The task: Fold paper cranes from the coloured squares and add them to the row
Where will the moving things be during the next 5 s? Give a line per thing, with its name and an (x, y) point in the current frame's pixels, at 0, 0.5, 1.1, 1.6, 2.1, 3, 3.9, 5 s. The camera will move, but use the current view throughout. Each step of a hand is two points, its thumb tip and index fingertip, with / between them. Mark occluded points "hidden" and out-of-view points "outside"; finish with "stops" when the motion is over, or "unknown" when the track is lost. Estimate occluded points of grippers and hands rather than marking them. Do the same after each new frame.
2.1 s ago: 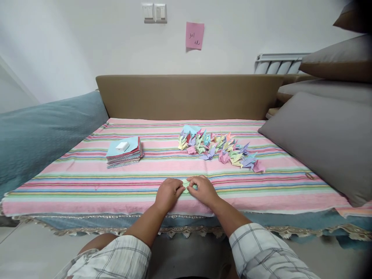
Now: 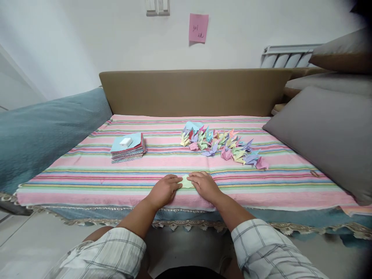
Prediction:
light green origami paper: (187, 182) (187, 179) (189, 183) (189, 180) (190, 177) (192, 176) stops
left hand: (178, 187)/(185, 187) (185, 196)/(190, 184) (187, 188)/(189, 185) (188, 181)/(189, 180) (181, 177)/(184, 169) (192, 199)/(194, 179) (190, 180)/(187, 181) (189, 178)/(186, 180)
right hand: (192, 182)/(185, 179) (192, 181)/(186, 179) (193, 188)/(189, 182) (192, 181)/(188, 180) (193, 178)/(192, 178) (200, 174)/(196, 173) (196, 180)/(196, 181) (195, 178)/(196, 178)

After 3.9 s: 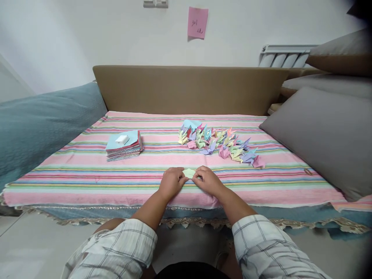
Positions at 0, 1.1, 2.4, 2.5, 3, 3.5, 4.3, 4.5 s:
left hand: (188, 179)/(185, 180) (187, 176)/(183, 179) (195, 190)/(189, 178) (195, 192)/(190, 177) (185, 181)/(192, 177) (185, 182)/(189, 181) (191, 184)/(189, 182) (191, 182)/(189, 181)
right hand: (194, 178)/(194, 180) (193, 177)/(193, 176) (196, 180)/(189, 181) (198, 180)/(190, 179) (199, 184)/(191, 179) (195, 181)/(194, 182) stops

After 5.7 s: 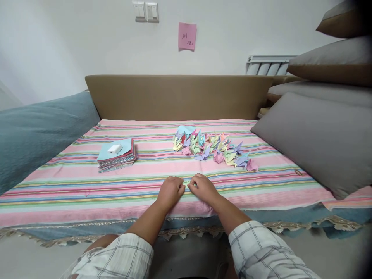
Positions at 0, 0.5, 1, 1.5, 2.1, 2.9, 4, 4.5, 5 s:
left hand: (183, 186)/(182, 191) (181, 186)/(186, 183) (184, 190)/(189, 186) (184, 191)/(188, 188) (169, 191)/(177, 191) (186, 192)/(185, 192) (189, 181)/(187, 183) (183, 179)/(181, 180) (182, 177)/(181, 178)
right hand: (190, 185)/(191, 187) (193, 185)/(186, 179) (192, 185)/(186, 181) (202, 181)/(194, 177) (185, 204)/(183, 183) (194, 197)/(196, 179) (188, 182)/(189, 179) unknown

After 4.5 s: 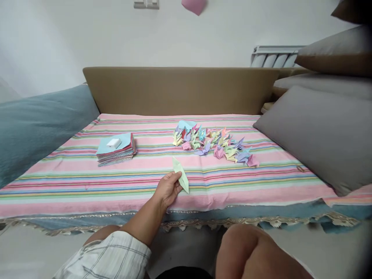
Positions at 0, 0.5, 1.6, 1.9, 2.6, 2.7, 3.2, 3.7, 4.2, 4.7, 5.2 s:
left hand: (181, 173)/(180, 174) (180, 172)/(179, 173) (176, 169)/(178, 174) (176, 168)/(178, 173) (184, 177)/(187, 177) (185, 176)/(187, 177) (183, 177)/(184, 180) (183, 177)/(187, 181) stops

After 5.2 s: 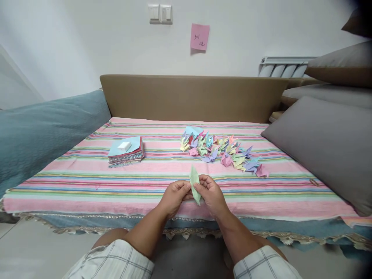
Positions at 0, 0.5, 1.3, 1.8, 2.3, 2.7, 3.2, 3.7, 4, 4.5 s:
light green origami paper: (195, 184) (193, 184) (193, 183) (192, 187) (191, 188) (192, 188) (193, 188) (192, 192) (192, 192) (193, 196)
left hand: (193, 185)/(195, 189) (194, 184)/(194, 186) (193, 185)/(193, 185) (193, 188)/(189, 187) (193, 188)/(191, 188) (192, 187)/(191, 188) (192, 185)/(187, 175) (194, 188)/(190, 189) stops
right hand: (195, 184)/(198, 180) (194, 186)/(194, 184) (194, 189)/(192, 184) (195, 190)/(193, 185) (193, 191)/(192, 185) (194, 188)/(192, 186) (196, 186)/(196, 181) (193, 189)/(191, 181) (195, 189)/(194, 187) (193, 191)/(194, 191)

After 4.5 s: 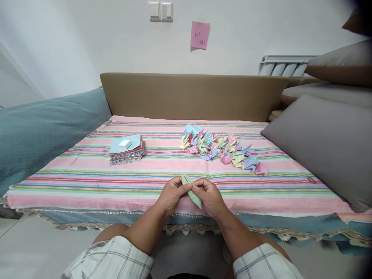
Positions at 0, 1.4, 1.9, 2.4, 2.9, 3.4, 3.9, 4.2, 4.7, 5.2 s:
light green origami paper: (192, 191) (193, 197) (194, 198) (193, 199) (193, 201) (192, 201) (195, 192) (195, 193) (196, 195) (193, 188)
left hand: (193, 185)/(191, 183) (191, 181)/(185, 186) (191, 181)/(187, 185) (192, 182)/(186, 187) (194, 184)/(188, 187) (191, 180)/(185, 186) (199, 192)/(191, 190) (200, 195)/(192, 192) (200, 200)/(192, 195) (198, 194)/(188, 187)
right hand: (192, 187)/(193, 187) (190, 189)/(191, 191) (191, 187)/(191, 188) (189, 189)/(189, 188) (188, 189)/(192, 192) (189, 188)/(190, 190) (195, 182)/(195, 181) (195, 181)/(194, 182) (198, 177)/(198, 180) (192, 180)/(195, 174)

